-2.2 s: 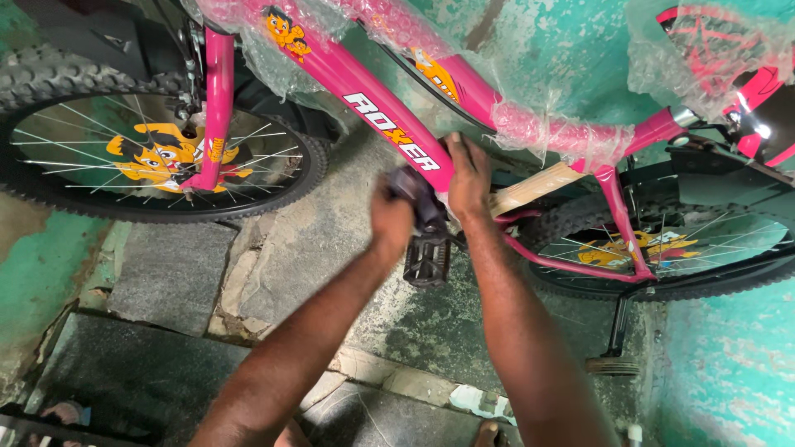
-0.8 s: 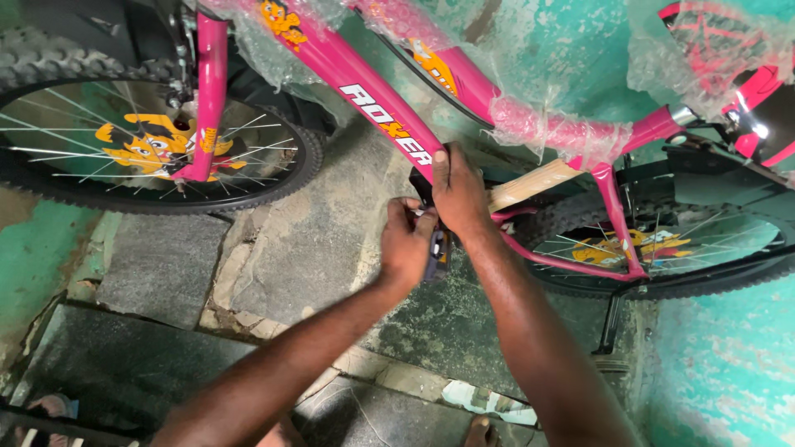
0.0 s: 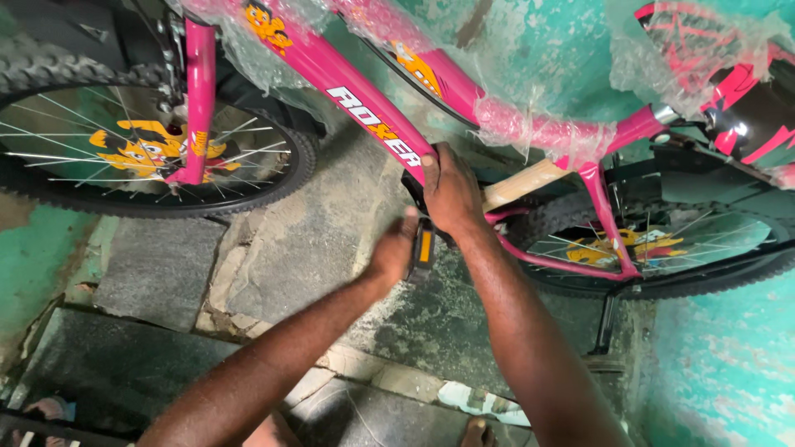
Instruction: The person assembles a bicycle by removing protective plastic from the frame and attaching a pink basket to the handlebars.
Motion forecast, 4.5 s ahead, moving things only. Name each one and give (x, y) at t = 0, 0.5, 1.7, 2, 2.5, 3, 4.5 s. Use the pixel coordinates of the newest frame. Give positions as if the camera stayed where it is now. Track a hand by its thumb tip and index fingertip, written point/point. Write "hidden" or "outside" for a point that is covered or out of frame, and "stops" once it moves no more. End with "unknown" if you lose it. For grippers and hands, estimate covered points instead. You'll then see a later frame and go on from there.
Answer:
dark navy cloth: (412, 242) (389, 118) (400, 178) (405, 195) (506, 105) (490, 63) (504, 84)
left hand: (410, 210)/(419, 229) (396, 158)/(401, 123) (404, 167)/(408, 166) (414, 193)/(418, 196) (495, 140)/(510, 114) (506, 89)/(494, 77) (545, 97)/(522, 89)
right hand: (426, 156)/(433, 153) (428, 152)/(431, 150) (457, 153)/(449, 148) (454, 155)/(446, 149) (442, 184)/(436, 178) (552, 117)/(582, 86) (550, 95)/(551, 117)

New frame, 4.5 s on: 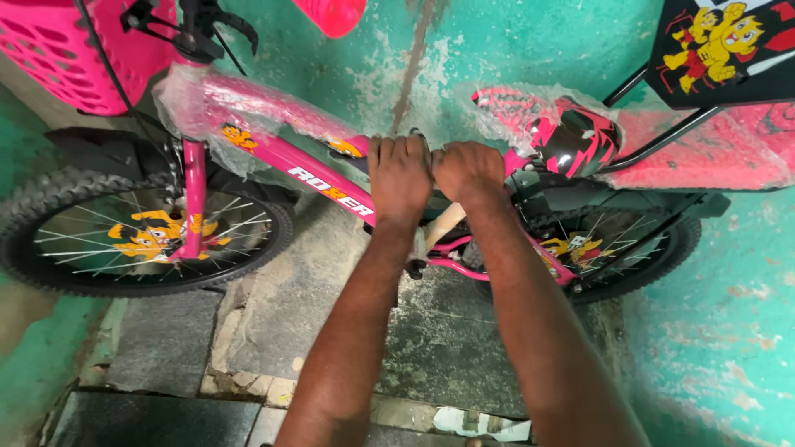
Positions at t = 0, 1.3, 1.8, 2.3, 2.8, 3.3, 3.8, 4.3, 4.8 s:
dark navy cloth: (400, 145) (336, 135) (337, 149) (341, 152) (245, 103) (281, 109) (252, 103) (204, 91) (232, 107)
left hand: (430, 150)/(414, 147) (337, 125)/(336, 137) (345, 140)/(346, 155) (339, 137)/(348, 147) (262, 108)/(200, 100) (300, 127)/(274, 94) (268, 108)/(250, 85) (219, 105)/(201, 83) (214, 106)/(193, 103)
right hand: (439, 148)/(449, 162) (443, 149)/(449, 156) (361, 119)/(377, 137) (365, 120)/(386, 141) (368, 121)/(387, 146) (370, 124)/(389, 145) (306, 93)/(318, 102) (290, 94)/(307, 102) (294, 95)/(310, 104)

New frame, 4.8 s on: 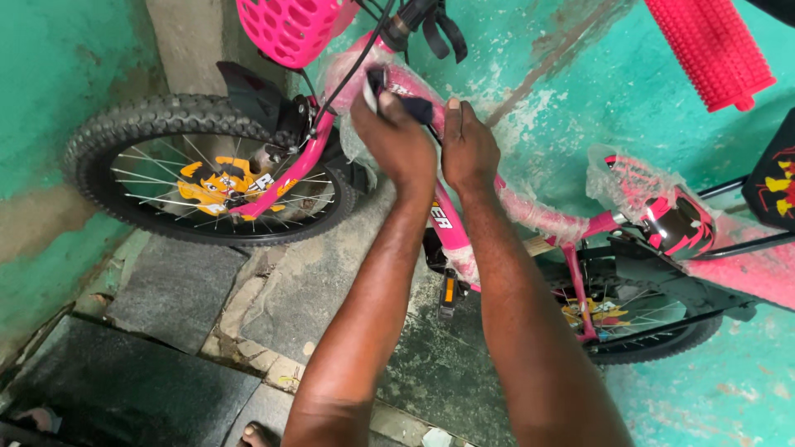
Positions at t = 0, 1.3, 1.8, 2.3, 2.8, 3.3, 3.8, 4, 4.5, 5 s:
dark navy cloth: (397, 99) (425, 93) (397, 141) (383, 123) (410, 139) (425, 147) (427, 173) (438, 162) (412, 142) (468, 226)
left hand: (386, 94)/(362, 84) (409, 133)/(427, 99) (414, 167)/(412, 145) (395, 136)/(386, 122) (423, 156)/(412, 147) (447, 174)/(432, 170) (401, 151)/(391, 145) (386, 137)/(372, 135) (380, 125)/(371, 143) (384, 130)/(364, 143)
right hand: (454, 105)/(452, 115) (456, 119)/(453, 116) (438, 143)/(452, 123) (433, 184)/(432, 182) (451, 183)/(444, 190) (437, 187)/(438, 184) (433, 185)/(433, 172) (450, 166)/(450, 166) (402, 140)/(398, 143) (469, 223)/(463, 223)

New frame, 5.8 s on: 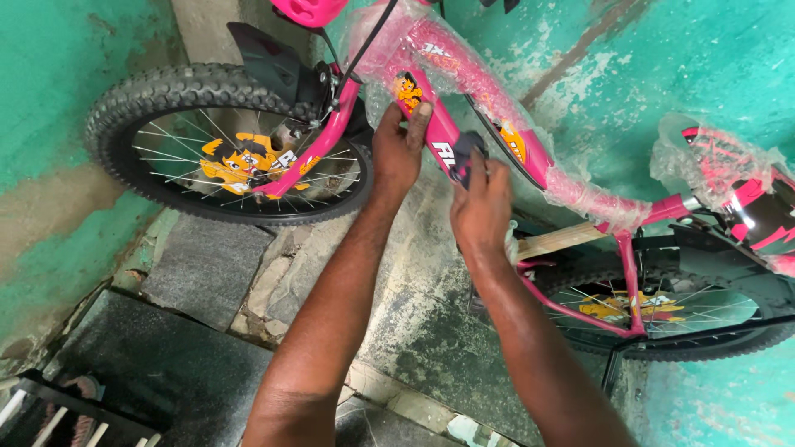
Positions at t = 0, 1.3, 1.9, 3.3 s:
dark navy cloth: (467, 153) (408, 90) (432, 109) (412, 154)
left hand: (426, 104)/(424, 113) (397, 117)/(407, 80) (407, 149)/(420, 112) (413, 155)/(416, 146)
right hand: (457, 183)/(476, 148) (444, 119)/(445, 125) (472, 140)/(462, 143) (490, 170)/(479, 179)

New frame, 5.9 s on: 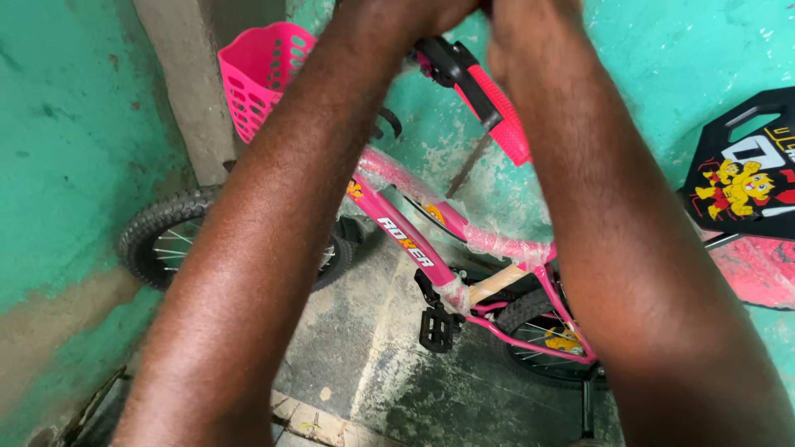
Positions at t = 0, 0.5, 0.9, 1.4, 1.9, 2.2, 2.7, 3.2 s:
dark navy cloth: hidden hidden hidden (461, 33) (466, 42) (474, 24) (536, 81) (409, 70)
pink children's bicycle: (425, 261) (425, 261) (425, 261) (425, 261) (425, 261) (427, 257) (424, 256) (442, 254)
right hand: outside/(458, 21) outside/(446, 21) (458, 4)/(452, 32) (455, 20)/(452, 46) (472, 19)/(469, 48) (499, 58)/(506, 88) (509, 121)/(510, 101) (548, 122)/(580, 103)

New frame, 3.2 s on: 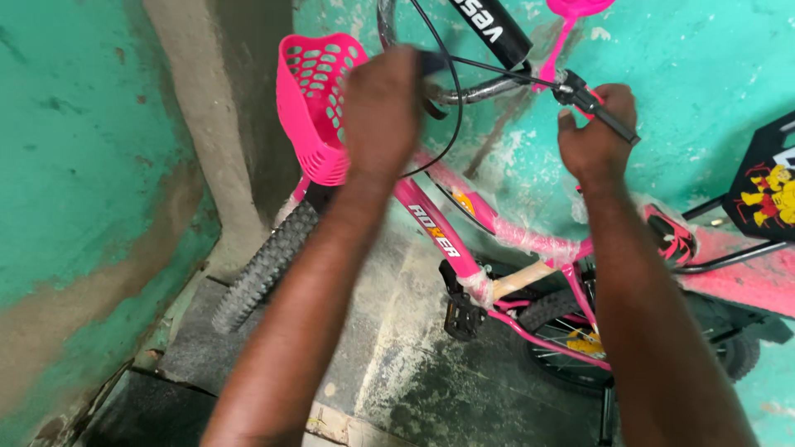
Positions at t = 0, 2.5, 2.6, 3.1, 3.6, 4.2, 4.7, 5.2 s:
dark navy cloth: (426, 62) hidden (609, 0) (640, 20) (611, 2) (627, 46) hidden hidden
right hand: (567, 119)/(601, 101) (480, 66)/(500, 35) (521, 94)/(528, 80) (529, 66)/(546, 63) (528, 70)/(544, 65) (534, 72)/(551, 52) (545, 69)/(544, 62) (547, 73)/(540, 53)

